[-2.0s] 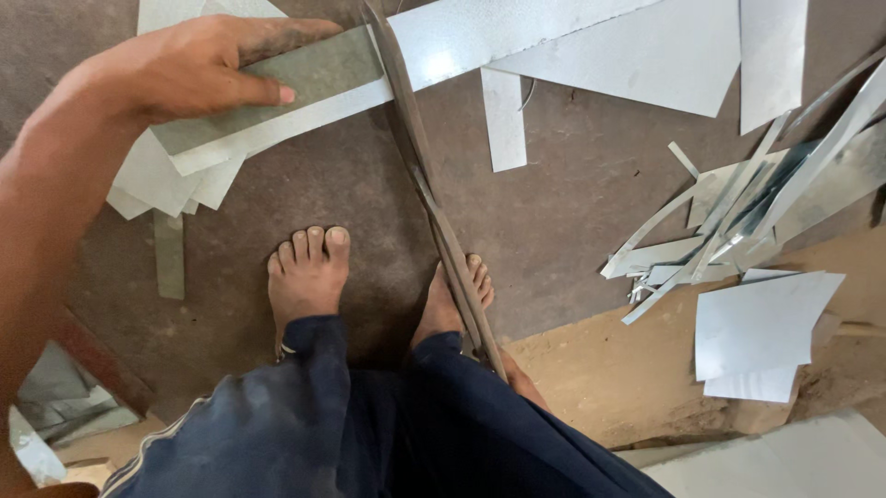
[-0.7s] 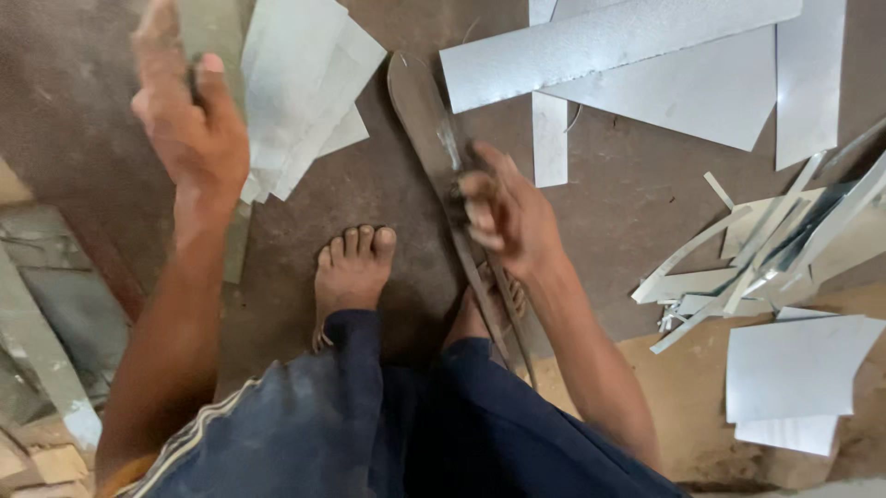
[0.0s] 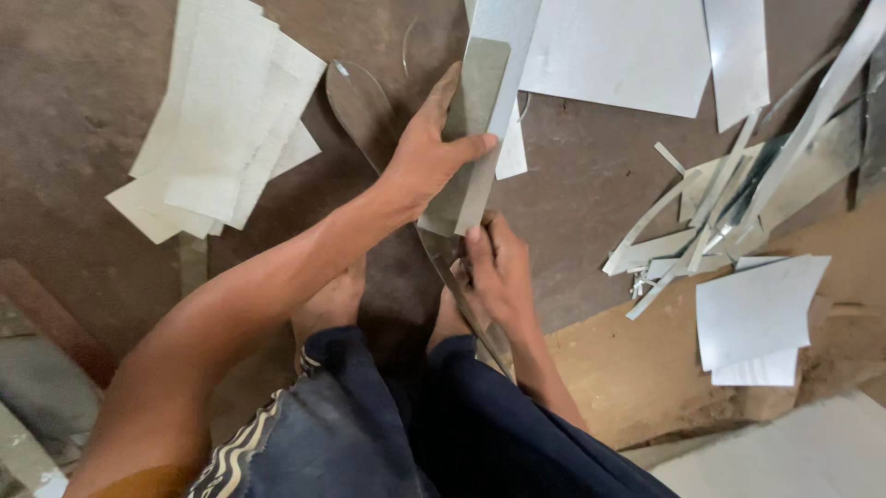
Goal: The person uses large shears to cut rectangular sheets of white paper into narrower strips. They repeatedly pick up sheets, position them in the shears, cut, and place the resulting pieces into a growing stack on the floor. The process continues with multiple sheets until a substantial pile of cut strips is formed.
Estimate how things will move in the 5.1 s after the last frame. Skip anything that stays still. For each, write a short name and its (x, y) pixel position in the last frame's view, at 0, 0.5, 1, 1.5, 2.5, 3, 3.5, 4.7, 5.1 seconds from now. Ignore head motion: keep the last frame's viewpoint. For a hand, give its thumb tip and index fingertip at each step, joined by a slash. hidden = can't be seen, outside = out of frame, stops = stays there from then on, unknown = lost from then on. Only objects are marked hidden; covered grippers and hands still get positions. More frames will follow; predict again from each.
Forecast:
large metal shears: (415, 210) (415, 210) (420, 206) (442, 207) (420, 210) (420, 210) (420, 210) (421, 199) (438, 195)
gray-green template strip: (468, 136) (497, 134) (225, 44) (293, 109) (185, 103) (257, 82) (510, 165) (333, 46) (240, 57)
silvery-white sheet strip: (501, 48) (536, 62) (318, 27) (405, 83) (483, 45) (488, 43) (525, 192) (369, 64) (273, 64)
short white cut rectangle: hidden hidden hidden hidden (234, 118) (211, 160) stops
left hand: (505, 130)/(464, 47) (504, 133)/(487, 56) (343, 219)/(343, 214) (338, 247)/(339, 251) (173, 106)/(151, 59) (312, 102)/(274, 20) (475, 217)/(542, 114) (350, 72)/(342, 10) (340, 239)/(340, 244)
right hand: (461, 229)/(465, 218) (464, 233)/(472, 227) (490, 361)/(509, 334) (505, 378)/(496, 353) (543, 205)/(546, 189) (536, 65)/(582, 4) (584, 179)/(601, 148) (482, 337)/(513, 304) (500, 363)/(492, 347)

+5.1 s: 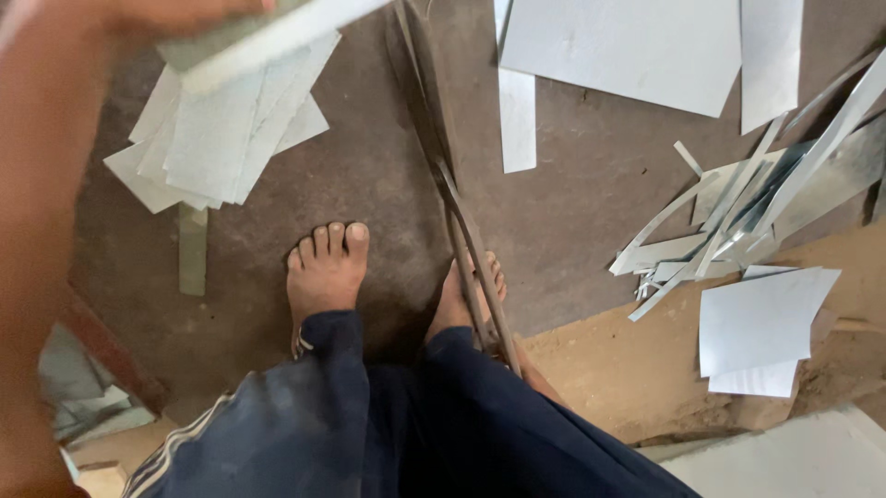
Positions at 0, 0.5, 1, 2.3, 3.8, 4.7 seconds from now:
large metal shears: (446, 183) (443, 186) (444, 187) (437, 174) (437, 174) (422, 185)
gray-green template strip: (249, 25) (294, 82) (295, 80) (155, 58) (477, 140) (338, 66)
silvery-white sheet strip: (284, 35) (309, 108) (310, 106) (234, 72) stops
left hand: (344, 222)/(343, 226) (343, 233)/(342, 233) (343, 236)/(342, 236) (140, 72)/(110, 25) (501, 143)/(471, 78) (322, 91)/(333, 1)
right hand: (498, 356)/(490, 340) (491, 374)/(489, 342) (486, 370)/(488, 347) outside (434, 246)/(469, 208) (480, 346)/(497, 327)

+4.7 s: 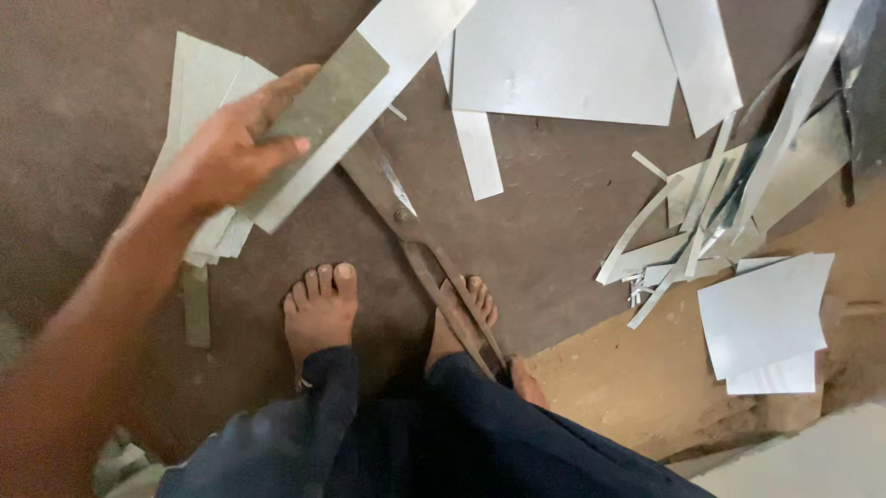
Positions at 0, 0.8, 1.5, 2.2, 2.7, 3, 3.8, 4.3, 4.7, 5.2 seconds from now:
large metal shears: (404, 221) (422, 241) (415, 232) (397, 228) (397, 228) (397, 228) (397, 228) (397, 228) (428, 251) (422, 233)
gray-green template strip: (313, 127) (237, 94) (269, 150) (195, 136) (263, 106) (483, 191) (501, 209) (438, 215) (267, 64) (238, 139)
silvery-white sheet strip: (422, 28) (406, 51) (438, 84) (501, 54) (529, 64) (569, 98) (581, 105) (661, 122) (403, 29) (396, 79)
left hand: (301, 150)/(303, 75) (225, 115)/(184, 93) (266, 166)/(287, 109) (174, 165)/(160, 136) (295, 124)/(262, 49) (511, 199)/(492, 123) (504, 217)/(509, 150) (416, 245)/(460, 180) (263, 70)/(227, 48) (240, 143)/(201, 139)
right hand: (486, 372)/(502, 352) (496, 405)/(494, 378) (496, 402)/(495, 379) (487, 267)/(480, 244) (415, 177)/(408, 179) (474, 263)/(464, 251) (447, 285)/(480, 272) (481, 356)/(512, 321) (492, 388)/(491, 370) (502, 405)/(497, 368)

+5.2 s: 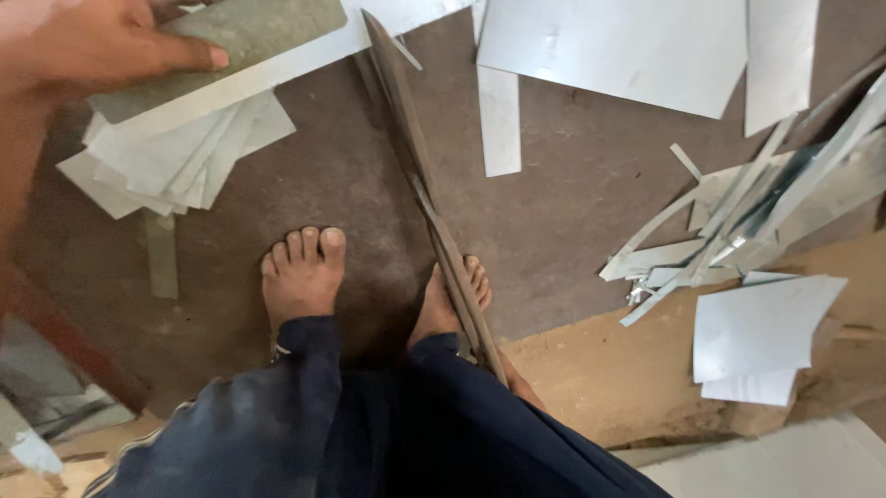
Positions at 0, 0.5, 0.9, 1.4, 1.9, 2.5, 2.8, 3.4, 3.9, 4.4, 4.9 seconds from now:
large metal shears: (422, 196) (424, 201) (424, 200) (401, 196) (386, 218) (386, 218) (386, 218) (411, 191) (432, 188) (433, 193) (408, 193)
gray-green template strip: (221, 58) (264, 94) (266, 97) (150, 58) (124, 50) (489, 106) (476, 106) (348, 69) (260, 61) (282, 83) (204, 69)
silvery-white sheet strip: (415, 11) (446, 45) (442, 47) (557, 13) (554, 3) (540, 54) (530, 48) (486, 13) (409, 33) (429, 53) (475, 28)
short white cut rectangle: hidden hidden hidden (183, 87) (116, 104) (116, 104) (116, 104) (116, 104) hidden hidden hidden
left hand: (223, 64)/(177, 51) (265, 111)/(298, 40) (273, 111)/(307, 41) (158, 61)/(139, 5) (172, 51)/outside (508, 118)/(482, 25) (475, 127)/(458, 33) (355, 99)/(364, 27) (323, 232)/(322, 233) (324, 233)/(323, 239) (191, 87)/(197, 8)
right hand: (480, 380)/(480, 342) (478, 382)/(476, 351) (475, 369)/(478, 358) (479, 341)/(488, 322) (440, 109)/(438, 113) (429, 252)/(468, 210) (406, 243)/(469, 201) (474, 340)/(495, 309) (486, 385)/(488, 347) (477, 371)/(477, 354) (478, 357)/(488, 346)

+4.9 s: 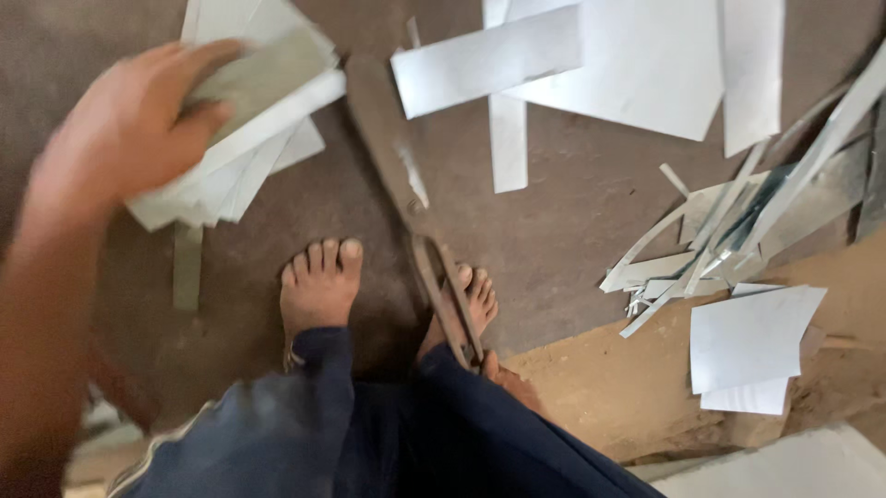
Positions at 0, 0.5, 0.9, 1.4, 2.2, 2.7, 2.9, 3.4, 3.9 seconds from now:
large metal shears: (414, 213) (421, 231) (421, 231) (421, 231) (421, 231) (416, 208) (433, 221) (433, 210) (431, 208)
gray-green template strip: (242, 94) (121, 69) (520, 176) (490, 221) (482, 144) (271, 32) (247, 31) (302, 110) (304, 106)
silvery-white sheet strip: (487, 61) (492, 60) (546, 217) (496, 243) (507, 157) (301, 55) (276, 47) (311, 137) (312, 133)
short white cut rectangle: (256, 136) (236, 145) (236, 145) (236, 145) (236, 145) (236, 145) (236, 145) hidden hidden
left hand: (230, 110)/(241, 41) (153, 101)/(76, 26) (479, 224)/(515, 126) (460, 259)/(500, 177) (473, 158)/(465, 89) (276, 32)/(262, 48) (256, 12)/(237, 10) (295, 120)/(329, 58) (296, 120)/(330, 62)
right hand: (482, 374)/(491, 363) (546, 35)/outside (633, 212)/(620, 204) (586, 200)/(571, 173) (428, 254)/(490, 205) (473, 366)/(491, 345) (482, 379)/(482, 354) (489, 381)/(479, 361) (475, 374)/(477, 364)

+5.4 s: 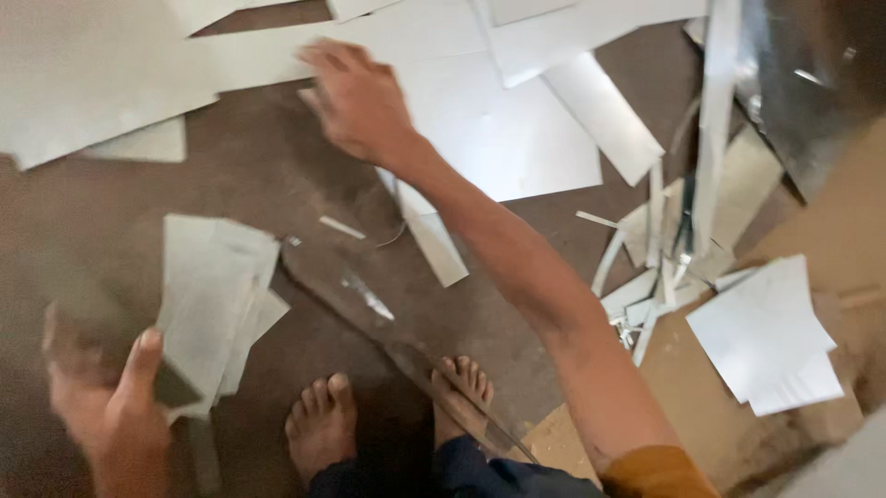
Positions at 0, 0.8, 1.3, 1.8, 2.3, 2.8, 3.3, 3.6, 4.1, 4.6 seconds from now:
gray-green template strip: (111, 332) (267, 387) (189, 388) (44, 390) (150, 322) (103, 320) (190, 317) (125, 329) (357, 256) (364, 262)
silvery-white sheet strip: (205, 311) (205, 311) (205, 311) (205, 311) (205, 311) (205, 311) (205, 311) (200, 329) (398, 244) (400, 252)
long silvery-white sheet strip: (270, 58) (473, 194) outside outside (461, 141) (467, 156) (440, 177) (406, 214) (418, 264) (419, 269)
left hand: (150, 340)/(96, 317) (337, 379)/(320, 362) (318, 339)/(316, 332) (97, 368)/(52, 346) (188, 331)/(127, 286) (170, 339)/(77, 310) (228, 330)/(160, 321) (188, 340)/(151, 319) (391, 253)/(381, 245) (401, 248)/(387, 244)
right hand: (284, 84)/(278, 23) (327, 397)/(334, 359) unknown

